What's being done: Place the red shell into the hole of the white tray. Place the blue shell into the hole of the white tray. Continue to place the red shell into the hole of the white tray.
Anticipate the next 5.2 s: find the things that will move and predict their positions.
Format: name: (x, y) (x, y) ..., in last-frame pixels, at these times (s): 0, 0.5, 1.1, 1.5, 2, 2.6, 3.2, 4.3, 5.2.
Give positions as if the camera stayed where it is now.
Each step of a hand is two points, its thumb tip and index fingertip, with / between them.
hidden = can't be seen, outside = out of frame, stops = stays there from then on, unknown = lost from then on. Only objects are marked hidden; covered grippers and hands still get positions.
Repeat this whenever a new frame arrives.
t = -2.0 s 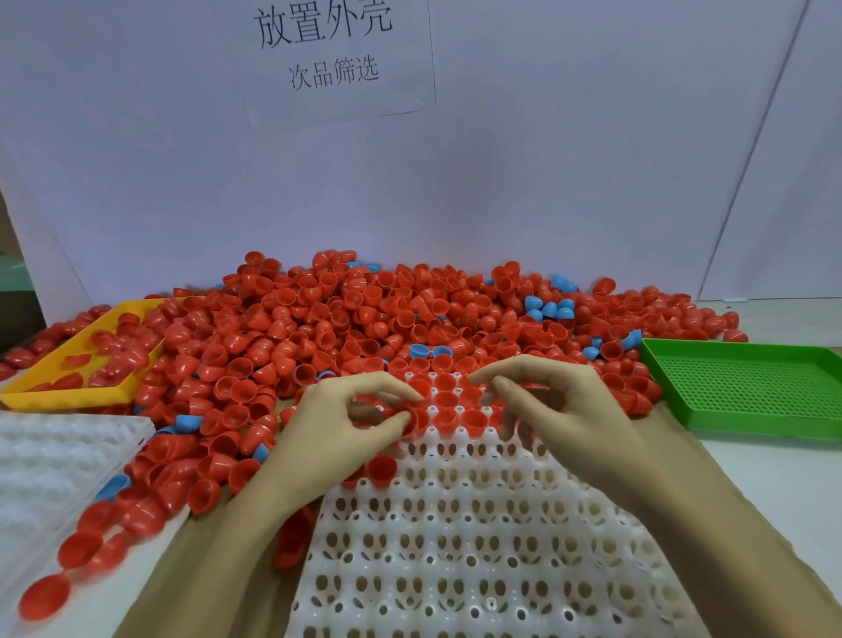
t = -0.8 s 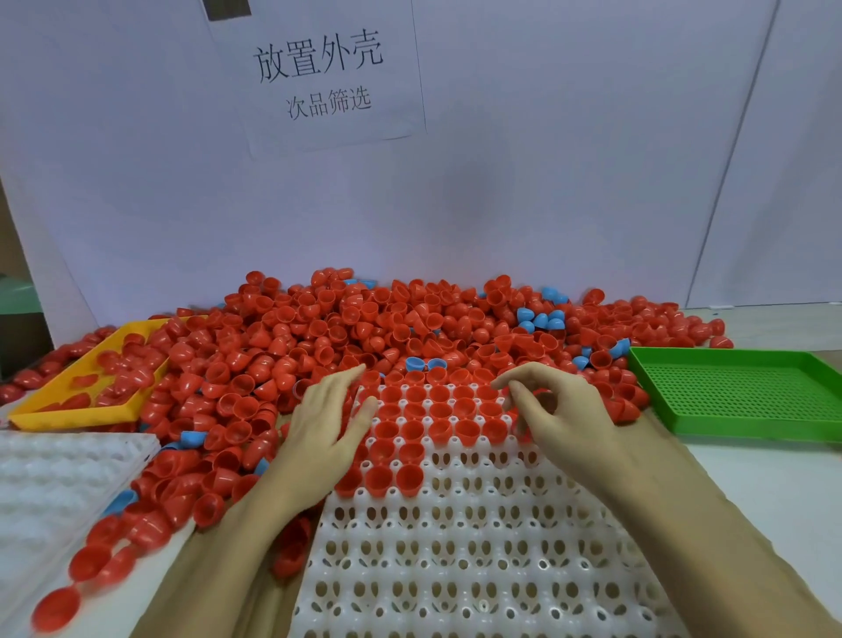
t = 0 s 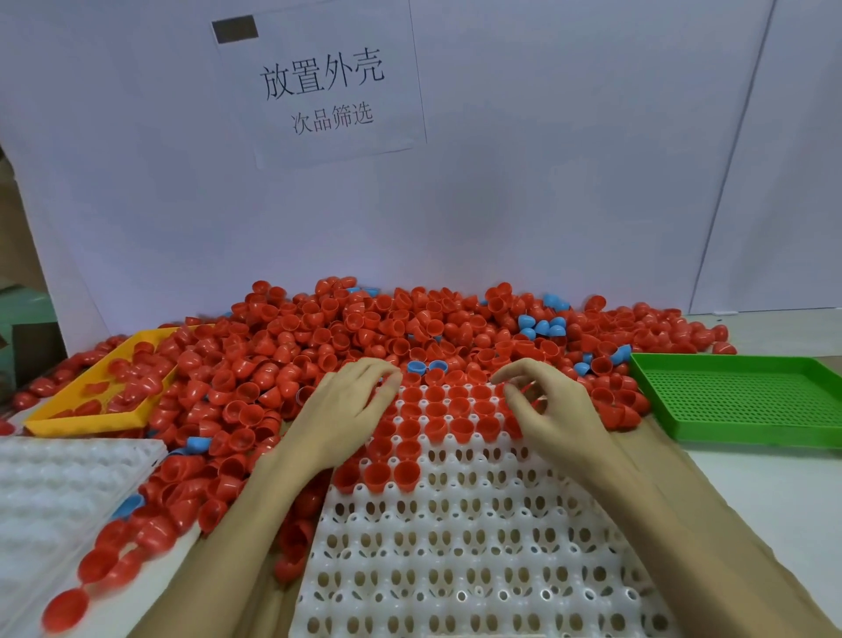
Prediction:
blue hinged shell: (428, 367) (433, 366) (423, 339) (458, 415) (448, 414) (441, 427) (441, 455) (437, 468) (437, 468)
left hand: (395, 375)/(402, 371) (424, 353)/(418, 366) (405, 335)/(414, 330) (449, 424)/(448, 409) (446, 426)/(431, 392) (433, 432)/(441, 421) (435, 459)/(443, 448) (421, 392)/(424, 388) (414, 346)/(427, 327)
right hand: (509, 386)/(492, 380) (461, 456)/(426, 433) (480, 413)/(459, 393) (471, 433)/(461, 404) (477, 424)/(455, 395) (458, 436)/(441, 414) (501, 391)/(479, 389) (506, 387)/(483, 387) (512, 383)/(491, 383)

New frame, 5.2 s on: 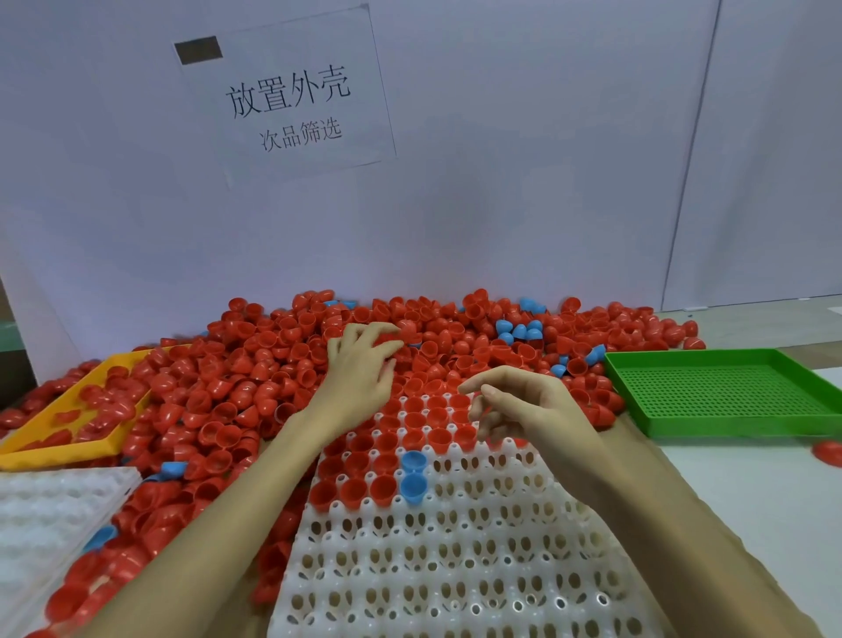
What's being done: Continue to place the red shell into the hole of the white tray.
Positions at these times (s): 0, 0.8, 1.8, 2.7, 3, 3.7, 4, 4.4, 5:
red hinged shell: (396, 343) (422, 418) (409, 434) (424, 435) (423, 430) (428, 452) (441, 476) stops
left hand: (390, 358)/(402, 338) (417, 436)/(394, 395) (401, 421)/(422, 435) (424, 438)/(424, 408) (423, 445)/(415, 433) (425, 456)/(430, 441) (449, 472)/(447, 459) (450, 487)/(457, 469) (399, 370)/(405, 365)
right hand: (484, 390)/(463, 391) (444, 440)/(434, 406) (441, 436)/(429, 421) (440, 436)/(428, 436) (440, 442)/(424, 443) (453, 421)/(436, 402) (485, 399)/(466, 392) (482, 402)/(462, 399) (490, 399)/(469, 398)

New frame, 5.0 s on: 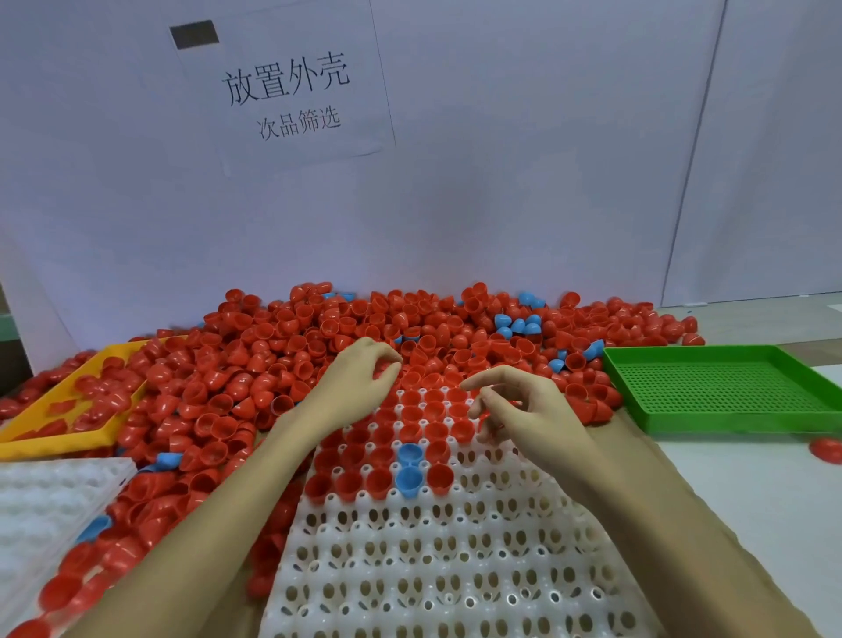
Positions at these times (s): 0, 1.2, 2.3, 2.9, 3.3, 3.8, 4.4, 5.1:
red hinged shell: hidden (447, 414) (431, 417) (448, 452) (468, 467) stops
left hand: (397, 362)/(403, 358) (461, 434)/(462, 424) (420, 427)/(425, 421) (446, 454)/(456, 436) (469, 468)/(476, 450) (479, 482)/(484, 464) (403, 352)/(402, 339) (400, 349)/(411, 347)
right hand: (488, 392)/(466, 391) (470, 385)/(453, 382) (439, 445)/(432, 409) (476, 393)/(457, 383) (482, 382)/(464, 368) (490, 390)/(474, 382) (491, 382)/(478, 375) (493, 375)/(486, 355)

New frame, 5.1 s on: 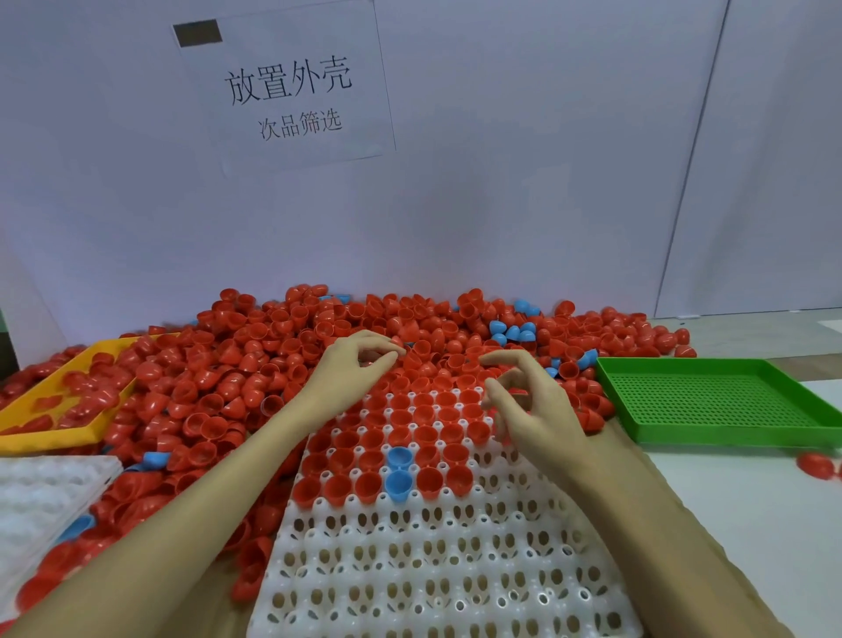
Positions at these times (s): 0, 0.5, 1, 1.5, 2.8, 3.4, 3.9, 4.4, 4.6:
red hinged shell: (392, 358) (431, 406) (413, 426) (413, 431) (417, 440) (470, 464) (492, 473) stops
left hand: (394, 354)/(405, 352) (414, 443)/(420, 428) (414, 440)/(393, 406) (395, 424)/(405, 432) (418, 440)/(406, 431) (474, 456)/(476, 441) (495, 453)/(499, 442) (454, 367)/(451, 358) (461, 357)/(458, 352)
right hand: (486, 382)/(480, 362) (449, 407)/(437, 387) (439, 444)/(424, 412) (445, 409)/(431, 446) (427, 442)/(418, 428) (520, 360)/(497, 365) (530, 349)/(498, 367) stops

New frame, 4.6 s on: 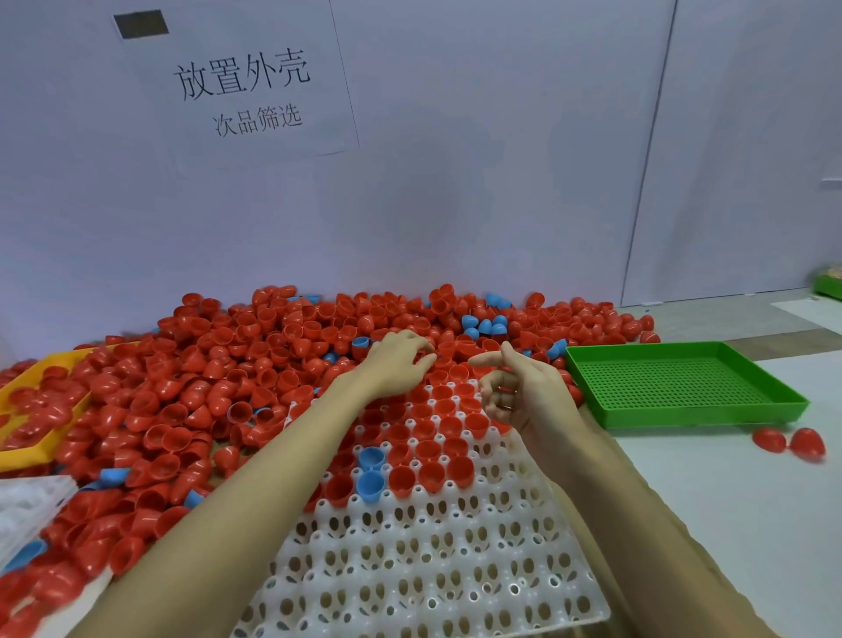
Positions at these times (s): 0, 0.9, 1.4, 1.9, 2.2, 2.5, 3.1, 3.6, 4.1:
red hinged shell: hidden (421, 337) (393, 427) (382, 413) (381, 413) (380, 416) (382, 413) (390, 414) (384, 408)
left hand: (433, 353)/(430, 347) (425, 339)/(423, 332) (396, 434)/(405, 418) (375, 442)/(362, 381) (379, 446)/(372, 386) (354, 428)/(372, 425) (385, 447)/(378, 439) (400, 447)/(369, 390) (380, 432)/(375, 394)
right hand: (499, 343)/(466, 364) (497, 348)/(466, 367) (397, 437)/(400, 412) (405, 425)/(426, 390) (408, 441)/(417, 393) (405, 442)/(404, 401) (405, 430)/(401, 393) (414, 416)/(403, 390) (419, 402)/(404, 376)

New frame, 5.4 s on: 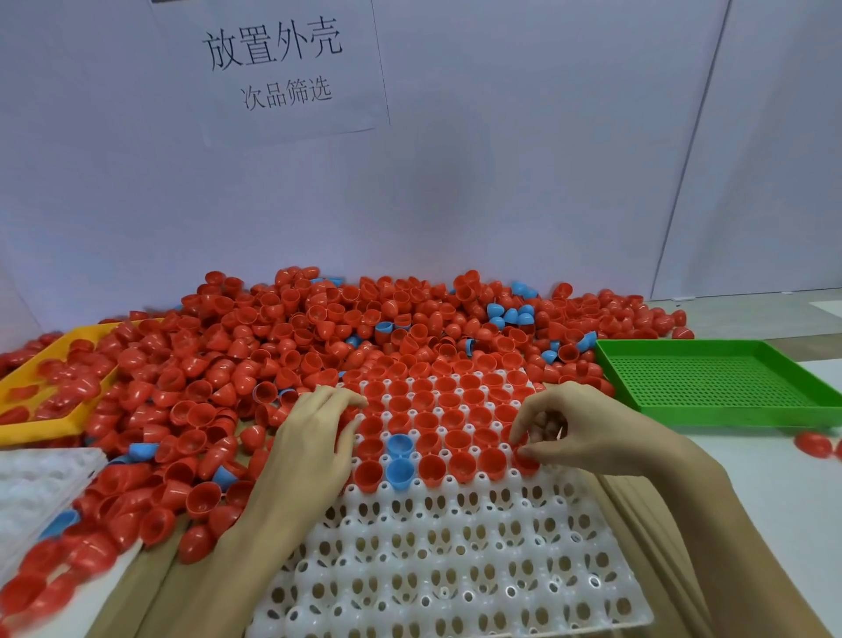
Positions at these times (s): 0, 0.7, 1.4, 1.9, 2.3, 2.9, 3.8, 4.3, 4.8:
red hinged shell: hidden hidden (430, 401) (429, 406) (417, 416) (437, 424) (543, 424) (552, 448) (550, 446)
left hand: (356, 422)/(369, 406) (381, 420)/(389, 382) (422, 437)/(393, 352) (421, 427)/(385, 350) (394, 397)/(411, 398) (417, 405)/(424, 430) (355, 391)/(345, 429) (352, 396)/(349, 428) (359, 415)/(354, 433)
right hand: (519, 452)/(513, 447) (473, 392)/(461, 376) (443, 423)/(431, 381) (437, 436)/(438, 396) (445, 404)/(428, 388) (441, 396)/(430, 408) (543, 420)/(538, 419) (544, 443)/(539, 431) (536, 390)/(540, 399)

